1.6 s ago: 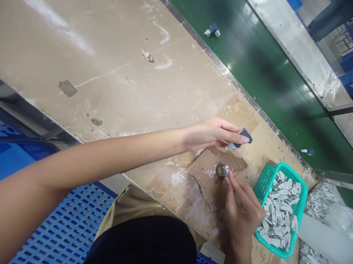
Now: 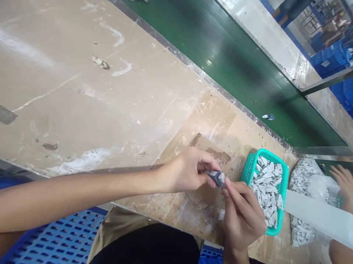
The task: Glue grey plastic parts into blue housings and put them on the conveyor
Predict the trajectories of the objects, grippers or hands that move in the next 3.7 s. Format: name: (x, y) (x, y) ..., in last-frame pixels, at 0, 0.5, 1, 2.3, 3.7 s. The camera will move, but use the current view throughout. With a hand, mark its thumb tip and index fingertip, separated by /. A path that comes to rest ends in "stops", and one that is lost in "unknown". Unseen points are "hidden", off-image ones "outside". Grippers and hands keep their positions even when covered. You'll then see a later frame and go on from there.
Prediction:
blue housing: (215, 177) (226, 174) (224, 183) (227, 63) (233, 27)
grey plastic part: (221, 178) (219, 164) (220, 163) (230, 68) hidden
blue housing: (269, 117) (269, 117) (269, 117) (269, 117) (217, 138)
left hand: (213, 183)/(221, 183) (221, 179)/(223, 166) (213, 170)/(218, 158) (232, 67)/(225, 64) (216, 133)/(216, 129)
right hand: (226, 191)/(228, 183) (223, 182)/(222, 168) (225, 183)/(226, 161) (255, 168)/(249, 165) unknown

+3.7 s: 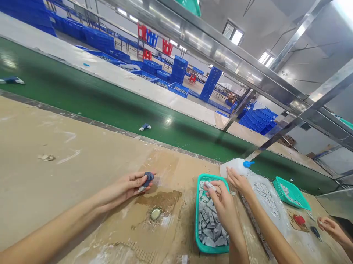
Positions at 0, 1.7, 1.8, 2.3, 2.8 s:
blue housing: (148, 179) hidden (154, 182) (158, 211) (157, 213)
grey plastic part: hidden (151, 216) (152, 216) (160, 210) (154, 207)

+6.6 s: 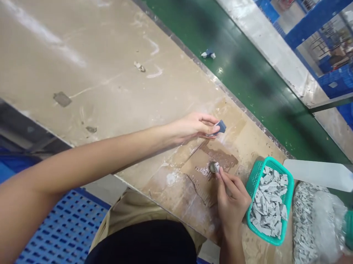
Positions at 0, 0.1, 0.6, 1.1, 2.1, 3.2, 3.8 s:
blue housing: (221, 127) (221, 129) (220, 137) (224, 174) (218, 164) (207, 157) (201, 133)
grey plastic part: (217, 167) (215, 168) (217, 168) (233, 177) (231, 164) (231, 161) (229, 140)
left hand: (221, 132)/(223, 128) (221, 133)/(223, 129) (220, 143)/(222, 138) (223, 181)/(226, 173) (228, 169)/(230, 158) (230, 171)/(230, 158) (232, 148)/(225, 136)
right hand: (221, 176)/(218, 169) (219, 176)/(217, 168) (221, 177)/(221, 169) (236, 186)/(240, 178) (234, 174)/(234, 159) (274, 191)/(273, 167) (265, 184)/(260, 173)

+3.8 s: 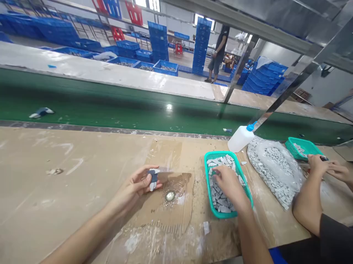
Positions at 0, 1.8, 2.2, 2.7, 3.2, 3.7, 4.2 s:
blue housing: (153, 177) (132, 118) stops
blue housing: (228, 131) (208, 127) (159, 164) (112, 179) (119, 181) (122, 178) (138, 175)
grey plastic part: hidden (213, 165) (212, 165) (176, 191) (168, 197) (200, 185) hidden
left hand: (156, 176)/(156, 169) (208, 128)/(204, 127) (161, 163)/(163, 158) (144, 172)/(143, 168) (142, 174)/(142, 171) (146, 173)/(145, 170) (150, 175)/(152, 172)
right hand: (217, 174)/(211, 168) (216, 163)/(216, 156) (215, 166)/(212, 162) (178, 197)/(177, 190) (173, 202)/(168, 196) (201, 189)/(200, 177) (243, 172)/(240, 166)

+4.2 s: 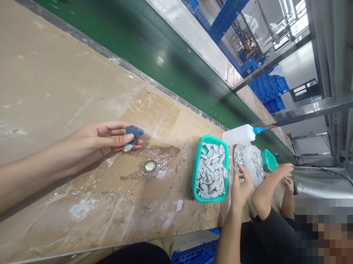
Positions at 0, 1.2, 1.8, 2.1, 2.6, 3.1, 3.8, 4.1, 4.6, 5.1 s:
blue housing: (133, 135) (157, 131) (171, 127) (175, 127) (177, 128) (175, 152) (172, 173) (169, 171) (164, 167) (152, 164)
grey plastic part: hidden (164, 186) (154, 167) (149, 168) (147, 168) (164, 170) (146, 172) (140, 171) (140, 166) (134, 163)
left hand: (134, 135)/(139, 133) (132, 139)/(134, 133) (125, 139)/(131, 136) (125, 140)/(131, 139) (126, 141)/(136, 138) (137, 166)/(143, 155) (132, 182)/(141, 175) (136, 182)/(140, 175) (135, 176)/(142, 160) (134, 170)/(136, 159)
right hand: (233, 168)/(230, 162) (158, 193)/(160, 178) (159, 175)/(157, 166) (156, 177)/(150, 169) (153, 176)/(148, 169) (168, 177)/(167, 168) (158, 182)/(146, 174) (156, 181)/(137, 173) (151, 179)/(137, 168) (149, 171)/(129, 159)

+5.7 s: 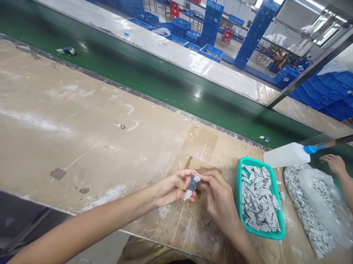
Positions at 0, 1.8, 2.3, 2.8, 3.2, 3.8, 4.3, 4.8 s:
blue housing: (192, 186) (172, 97) stops
blue housing: (266, 139) (264, 131) (256, 134) (200, 161) (179, 153) (183, 155) (187, 157) (200, 175)
grey plastic part: hidden (250, 174) (249, 177) (228, 179) (210, 181) (200, 184) (199, 184) (214, 184)
left hand: (194, 189)/(199, 179) (244, 128)/(243, 124) (238, 126)/(235, 128) (198, 153)/(199, 149) (191, 151)/(190, 147) (193, 158)/(194, 153) (195, 162)/(194, 156) (200, 182)/(201, 177)
right hand: (204, 184)/(191, 177) (251, 176)/(250, 172) (255, 176)/(253, 176) unknown

